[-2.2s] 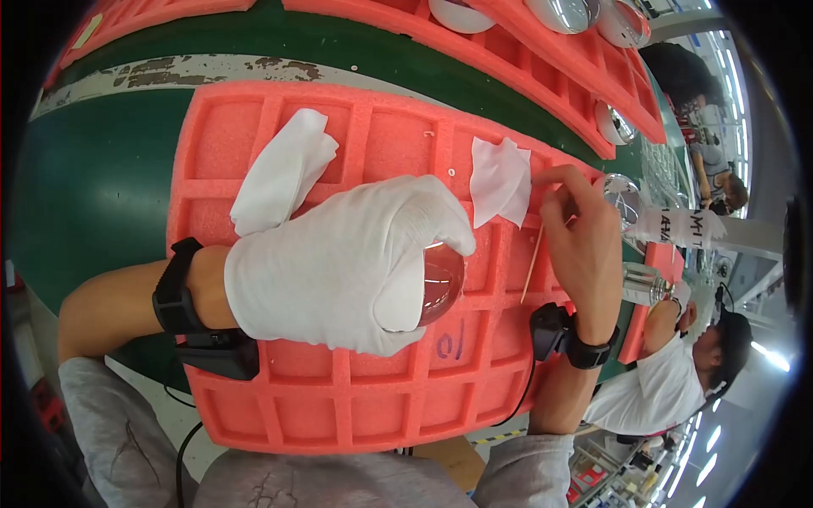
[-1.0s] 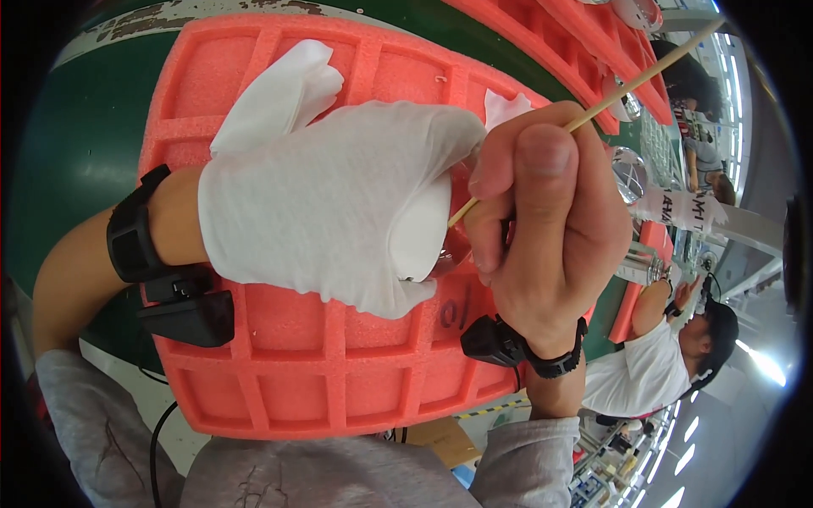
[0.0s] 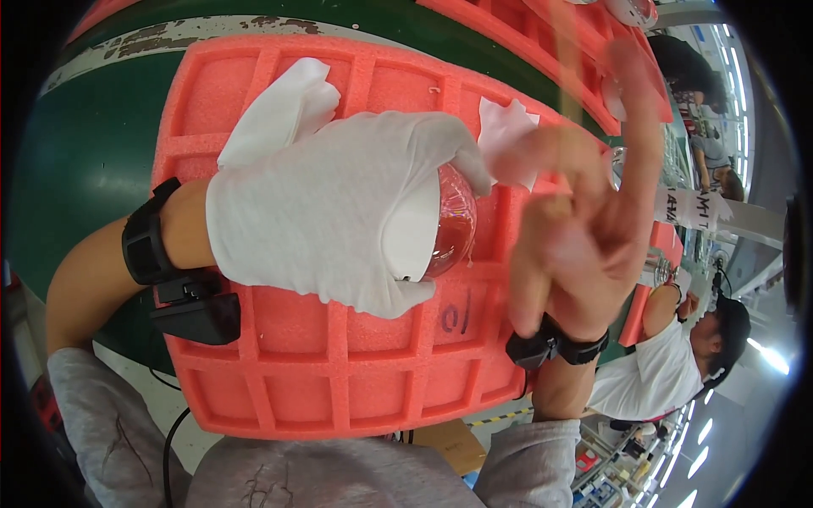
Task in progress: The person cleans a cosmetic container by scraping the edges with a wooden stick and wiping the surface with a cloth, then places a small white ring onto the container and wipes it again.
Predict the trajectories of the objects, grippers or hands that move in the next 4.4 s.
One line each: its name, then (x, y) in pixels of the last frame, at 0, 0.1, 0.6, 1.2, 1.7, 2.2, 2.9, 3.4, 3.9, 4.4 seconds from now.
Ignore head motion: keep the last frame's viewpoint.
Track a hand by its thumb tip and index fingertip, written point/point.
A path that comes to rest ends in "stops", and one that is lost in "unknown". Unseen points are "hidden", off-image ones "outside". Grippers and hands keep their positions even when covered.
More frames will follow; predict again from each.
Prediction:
round white and clear cosmetic container: (429, 227) (432, 227) (430, 227) (421, 228) (425, 233) (418, 240) stops
thin wooden stick: (569, 108) (621, 238) (570, 62) (573, 133) (562, 123) (518, 129) (570, 143) (555, 140) (547, 126) (552, 129)
left hand: (415, 270)/(452, 182) (423, 264)/(453, 184) (398, 275)/(444, 192) (387, 277)/(432, 193) (401, 274)/(424, 194) (403, 282)/(418, 206) (408, 277)/(414, 212) (398, 288)/(419, 203) (402, 280)/(425, 195) (410, 283)/(438, 202)
right hand: (594, 189)/(597, 57) (603, 220)/(621, 65) (635, 189)/(682, 88) (559, 133)/(534, 134) (534, 134)/(487, 169) (492, 136)/(466, 180) (495, 157)/(493, 171) (477, 168)/(482, 179) (502, 147)/(485, 169) (487, 161)/(476, 179)

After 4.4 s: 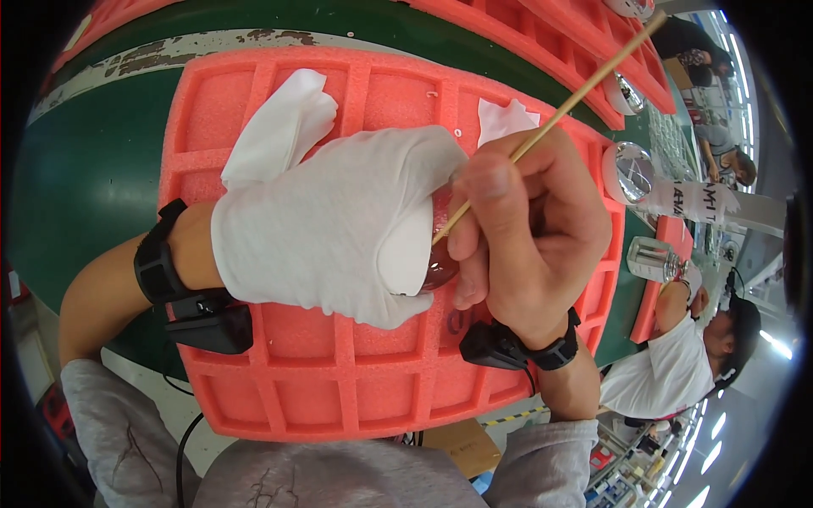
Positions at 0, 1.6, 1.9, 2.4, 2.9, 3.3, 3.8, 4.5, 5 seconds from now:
round white and clear cosmetic container: (415, 246) (410, 241) stops
thin wooden stick: (544, 130) (546, 135) (552, 123) (542, 107) (542, 120) (542, 133) (551, 137) (565, 132) (554, 141)
left hand: (412, 287)/(437, 207) (413, 293)/(434, 217) (404, 284)/(420, 206) (402, 283)/(415, 216) (405, 290)/(416, 211) (420, 302)/(430, 214) (407, 295)/(428, 212) (404, 283)/(432, 199) (406, 282)/(426, 206)
right hand: (479, 166)/(470, 185) (483, 172)/(465, 188) (479, 176)/(460, 188) (483, 137)/(460, 162) (460, 179)/(452, 193) (462, 201)/(452, 212) (455, 202)/(447, 215) (451, 200)/(444, 201) (451, 220)/(453, 226)

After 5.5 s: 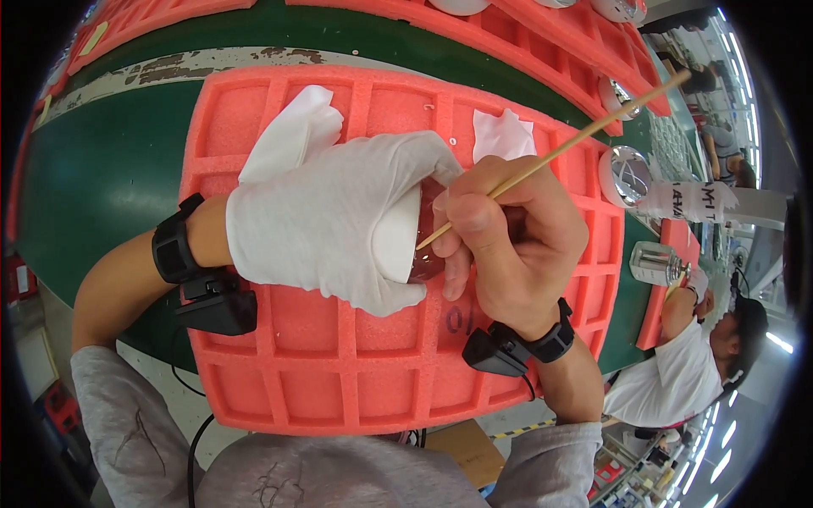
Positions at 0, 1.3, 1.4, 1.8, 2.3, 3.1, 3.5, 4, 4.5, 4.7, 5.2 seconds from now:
round white and clear cosmetic container: (405, 235) (418, 233) (418, 233) (418, 233) (416, 231) (416, 225) (419, 221) stops
thin wooden stick: (547, 157) (552, 180) (551, 199) (541, 168) (549, 188) (556, 230) (561, 229) (562, 216) (559, 235) (562, 211) (555, 211)
left hand: (399, 273)/(429, 195) (401, 275)/(430, 199) (404, 276)/(430, 200) (399, 276)/(420, 205) (408, 279)/(426, 206) (399, 290)/(438, 205) (397, 288)/(434, 204) (395, 276)/(433, 196) stops
right hand: (443, 216)/(448, 219) (472, 213)/(465, 213) (462, 223)/(459, 220) (457, 204)/(454, 209) (454, 220)/(447, 225) (434, 248)/(438, 244) (434, 250)/(444, 245) (447, 243)/(449, 249) (436, 251)/(452, 245) (438, 258)/(454, 250) (441, 246)/(445, 238)

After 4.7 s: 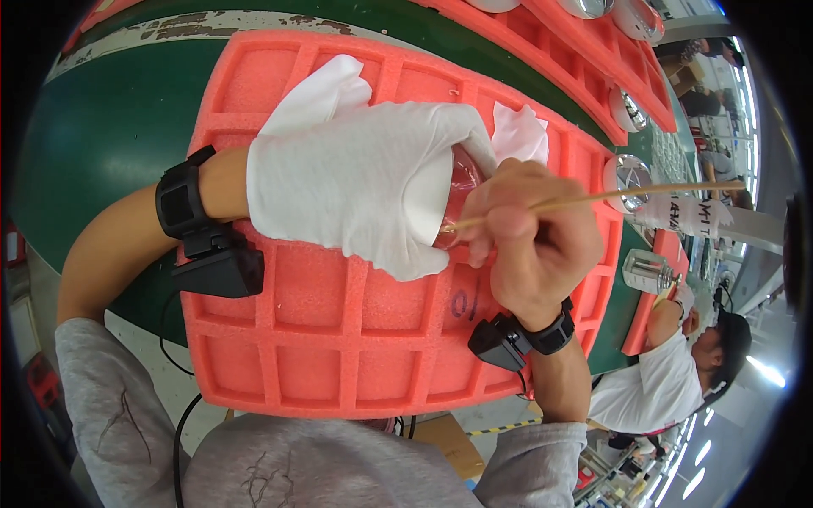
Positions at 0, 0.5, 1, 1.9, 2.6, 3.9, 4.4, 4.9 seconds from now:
round white and clear cosmetic container: (440, 197) (439, 197) (436, 198) (437, 198) (438, 196) (445, 195) (444, 194) (439, 218)
thin wooden stick: (586, 198) (580, 197) (589, 187) (580, 178) (584, 184) (469, 191) (494, 177) (612, 194)
left hand: (413, 253)/(446, 174) (409, 250)/(448, 179) (411, 247)/(455, 173) (415, 250)/(457, 176) (417, 248)/(448, 183) (406, 261)/(419, 189) (387, 267)/(412, 190) (411, 274)/(456, 189)
right hand: (468, 231)/(479, 227) (471, 220)/(472, 214) (482, 202)/(483, 210) (479, 212)/(474, 210) (493, 207)/(479, 199) (415, 239)/(439, 110) (449, 200)/(439, 106) (634, 192)/(551, 147)

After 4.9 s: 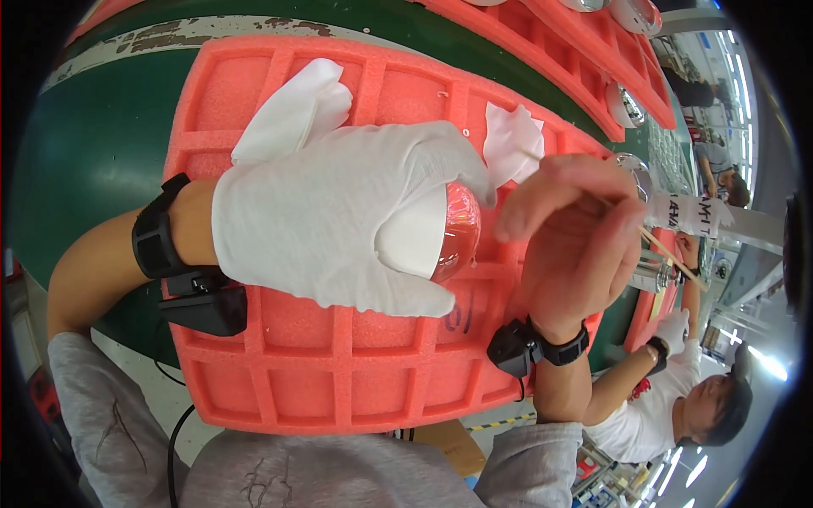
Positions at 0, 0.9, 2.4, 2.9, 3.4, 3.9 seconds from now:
round white and clear cosmetic container: (428, 232) (427, 236) (413, 250) (412, 251) (417, 247) (423, 242)
thin wooden stick: (617, 211) (566, 136) (583, 194) (588, 211) (586, 188) (585, 164)
left hand: (401, 293)/(446, 201) (409, 295)/(436, 197) (427, 287)/(454, 222) (430, 278)/(479, 214) (423, 281)/(477, 215) (413, 266)/(507, 154)
right hand: (642, 209)/(550, 157) (557, 115)/(478, 193) (506, 191)/(457, 233) (503, 205)/(455, 230) (498, 191)/(468, 229) (519, 169)/(471, 216)

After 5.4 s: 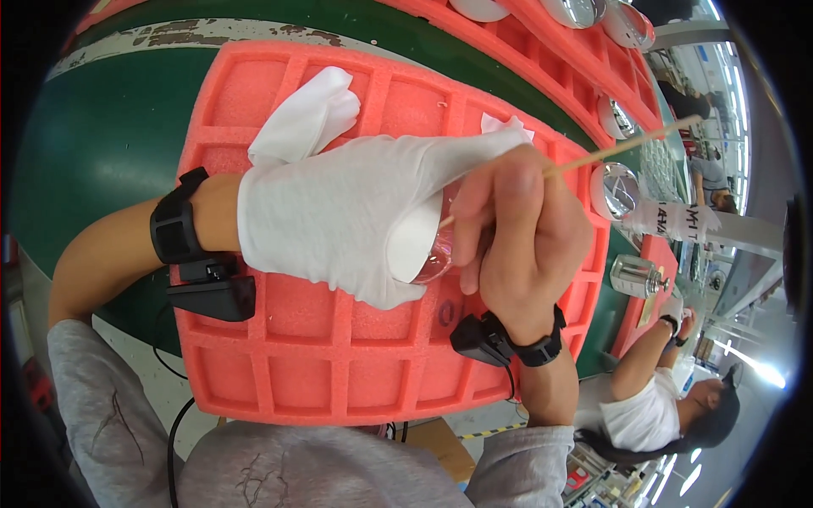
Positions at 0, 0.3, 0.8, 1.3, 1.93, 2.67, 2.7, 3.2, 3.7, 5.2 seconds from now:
thin wooden stick: (565, 168) (568, 174) (571, 201) (573, 203) (555, 244) (438, 270) (437, 271) (440, 258) (440, 262) (449, 254)
left hand: (422, 267)/(519, 154) (420, 275)/(521, 157) (421, 270)/(510, 159) (425, 284)/(522, 151) (439, 248)/(473, 197) (402, 275)/(476, 208) (400, 274)/(474, 210) (403, 266)/(469, 213) (409, 262)/(469, 212) (414, 259)/(462, 213)
right hand: (509, 167)/(462, 223) (510, 167)/(464, 229) (504, 189)/(451, 227) (492, 210)/(443, 219) (573, 210)/(557, 154) (445, 287)/(437, 283) (444, 288)/(436, 283) (446, 278)/(432, 290) (446, 279)/(434, 297) (452, 255)/(444, 311)

